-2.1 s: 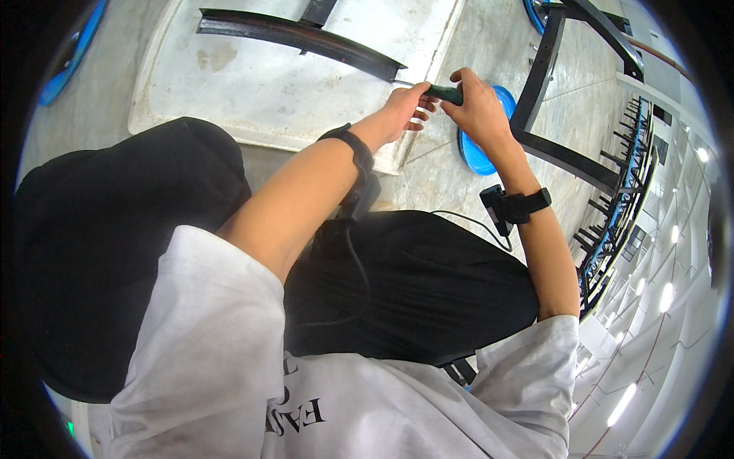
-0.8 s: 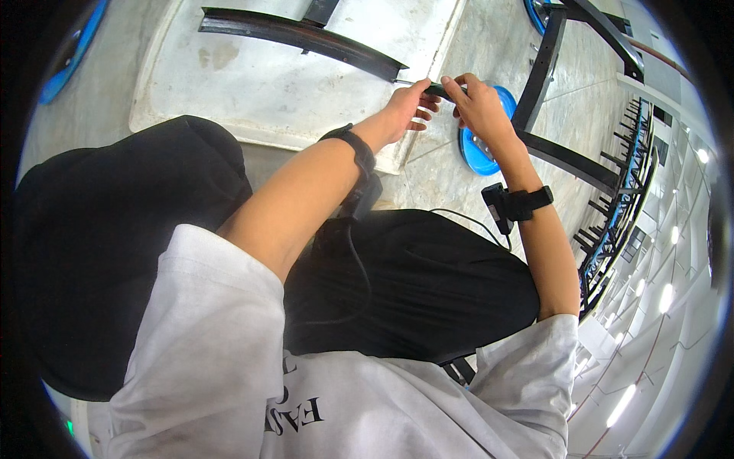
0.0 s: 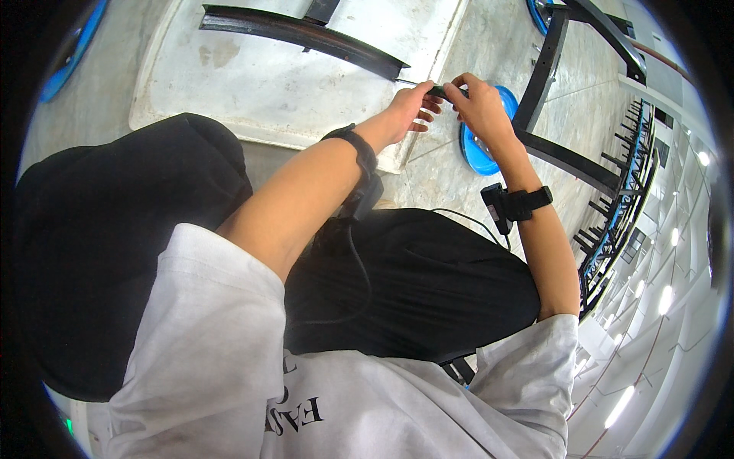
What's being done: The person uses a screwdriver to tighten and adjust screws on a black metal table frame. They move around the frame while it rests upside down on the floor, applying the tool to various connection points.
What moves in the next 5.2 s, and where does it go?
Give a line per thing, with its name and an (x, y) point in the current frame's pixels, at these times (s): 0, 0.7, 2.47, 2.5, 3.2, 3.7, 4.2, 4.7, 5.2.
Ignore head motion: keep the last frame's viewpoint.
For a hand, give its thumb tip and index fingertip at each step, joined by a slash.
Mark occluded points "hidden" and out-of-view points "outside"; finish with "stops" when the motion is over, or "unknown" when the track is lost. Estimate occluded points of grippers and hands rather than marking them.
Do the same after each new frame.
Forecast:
green-handled screwdriver: (437, 91) (442, 89) (392, 63) (392, 65) stops
left hand: (431, 85)/(440, 105) (397, 91)/(391, 77) (373, 58)/(384, 63) (374, 58)/(384, 62) (376, 63)/(380, 67) (377, 62)/(371, 66) (376, 62)/(371, 67) (372, 61)/(373, 68) (379, 60)/(381, 67)
right hand: (446, 94)/(457, 93) (453, 97)/(464, 86) (407, 73)/(411, 66) (407, 74)/(411, 67) (407, 76)/(411, 67) (410, 79)/(411, 66) (412, 81)/(408, 60) (405, 74)/(408, 59) (405, 77)/(407, 63)

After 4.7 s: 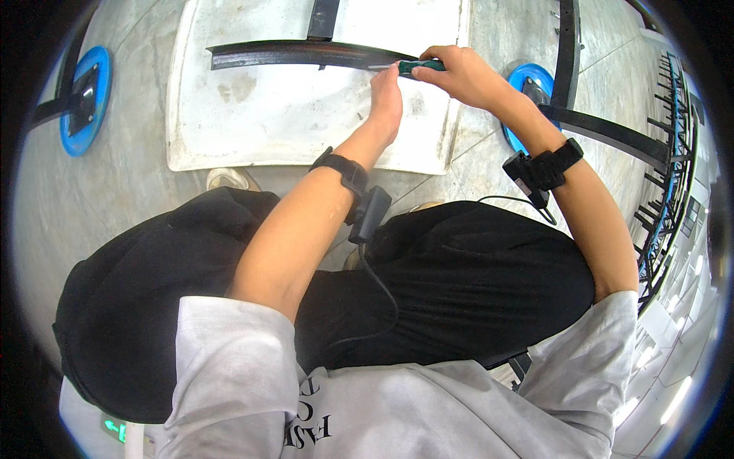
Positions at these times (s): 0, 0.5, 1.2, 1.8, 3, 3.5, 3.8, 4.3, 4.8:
green-handled screwdriver: (408, 68) (409, 70) (404, 69) (411, 72) (427, 83) (404, 118) (395, 107) (395, 111) (405, 114)
left hand: (391, 66)/(395, 71) (397, 64)/(403, 69) (393, 64)/(404, 70) (396, 68)/(406, 76) (412, 72)/(431, 84) (391, 93)/(401, 92) (383, 91)/(394, 94) (385, 96)/(395, 101) (392, 94)/(404, 100)
right hand: (424, 73)/(424, 57) (426, 77)/(425, 60) (413, 80)/(426, 66) (418, 81)/(428, 87) (443, 95)/(450, 88) (410, 137)/(408, 129) (401, 123)/(397, 118) (401, 125)/(399, 115) (410, 129)/(409, 118)

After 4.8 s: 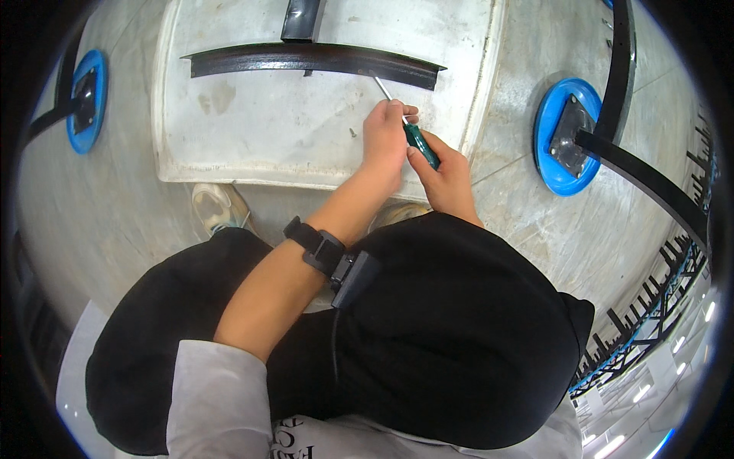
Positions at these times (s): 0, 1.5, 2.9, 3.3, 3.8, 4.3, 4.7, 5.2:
green-handled screwdriver: (411, 131) (414, 135) (410, 75) (414, 75) (427, 75) (426, 76) (428, 77) (420, 76)
left hand: (397, 104)/(412, 113) (396, 106)/(410, 117) (383, 71)/(408, 70) (390, 67)/(413, 69) (408, 71)/(428, 73) (414, 70)/(429, 72) (410, 70)/(429, 71) (408, 69)/(425, 74)
right hand: (413, 152)/(415, 136) (421, 157)/(420, 138) (423, 87)/(437, 78) (412, 87)/(423, 96) (448, 97)/(450, 79) (430, 84)/(441, 96) (460, 94)/(460, 78) (427, 92)/(439, 107)

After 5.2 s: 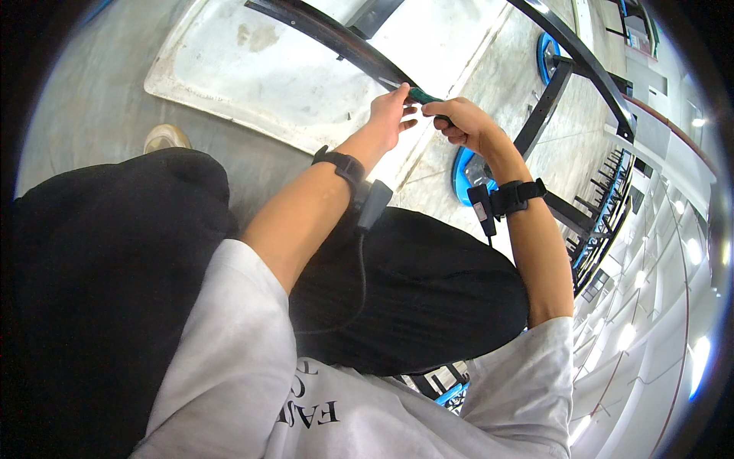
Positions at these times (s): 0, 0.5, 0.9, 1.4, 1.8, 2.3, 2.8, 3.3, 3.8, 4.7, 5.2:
green-handled screwdriver: (417, 95) (416, 96) (417, 94) (423, 91) (430, 91) (428, 92) (423, 96) (442, 96) (405, 95) (428, 98) (427, 99)
left hand: (407, 87)/(414, 95) (405, 88)/(411, 96) (406, 87)/(414, 93) (411, 84)/(418, 93) (423, 83)/(429, 92) (423, 84)/(429, 92) (418, 87)/(426, 94) (435, 87)/(438, 92) (389, 83)/(399, 85) (415, 87)/(422, 94) (421, 90)/(425, 94)
right hand: (426, 106)/(427, 118) (425, 109)/(437, 117) (429, 106)/(437, 113) (450, 92)/(445, 114) (446, 107)/(452, 97) (443, 94)/(448, 102) (437, 100)/(444, 102) (458, 89)/(457, 112) (414, 115)/(412, 98) (440, 91)/(438, 112) (437, 101)/(441, 112)

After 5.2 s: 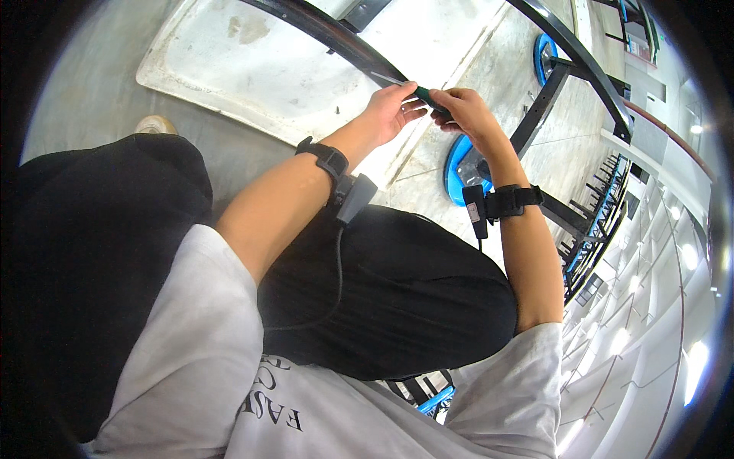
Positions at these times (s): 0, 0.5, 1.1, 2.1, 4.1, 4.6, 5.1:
green-handled screwdriver: (421, 93) (423, 91) (420, 95) (430, 86) (372, 48) (337, 23) (336, 22)
left hand: (415, 84)/(419, 89) (417, 82)/(422, 88) (412, 88)/(418, 90) (374, 80)/(368, 73) (346, 41)/(365, 40) (319, 21)/(332, 19) (318, 21)/(330, 22)
right hand: (430, 95)/(435, 107) (431, 99)/(441, 97) (432, 94)/(437, 105) (446, 95)/(453, 96) (386, 65)/(400, 61) (357, 37)/(366, 20) (359, 33)/(367, 18)

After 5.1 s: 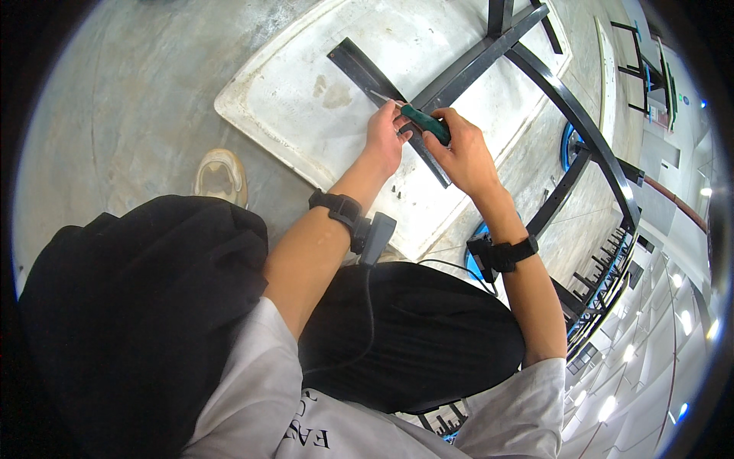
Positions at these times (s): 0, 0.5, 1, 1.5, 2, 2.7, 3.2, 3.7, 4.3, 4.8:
green-handled screwdriver: (411, 112) (409, 113) (411, 97) (402, 93) (402, 97) (401, 94) (400, 92) (394, 96) (402, 102) (402, 106)
left hand: (392, 103)/(401, 106) (388, 103)/(400, 106) (396, 95)/(409, 99) (384, 94)/(399, 91) (384, 95)/(389, 92) (378, 97)/(404, 90) (384, 85)/(396, 90) (390, 92)/(410, 97) (394, 97)/(412, 103) (394, 97)/(412, 104)
right hand: (432, 136)/(439, 120) (428, 139)/(436, 122) (427, 103)/(430, 97) (410, 98)/(411, 107) (427, 111)/(432, 110) (369, 102)/(369, 100) (406, 95)/(417, 104) (416, 117)/(419, 112) (411, 108)/(417, 123) (405, 119)/(416, 131)

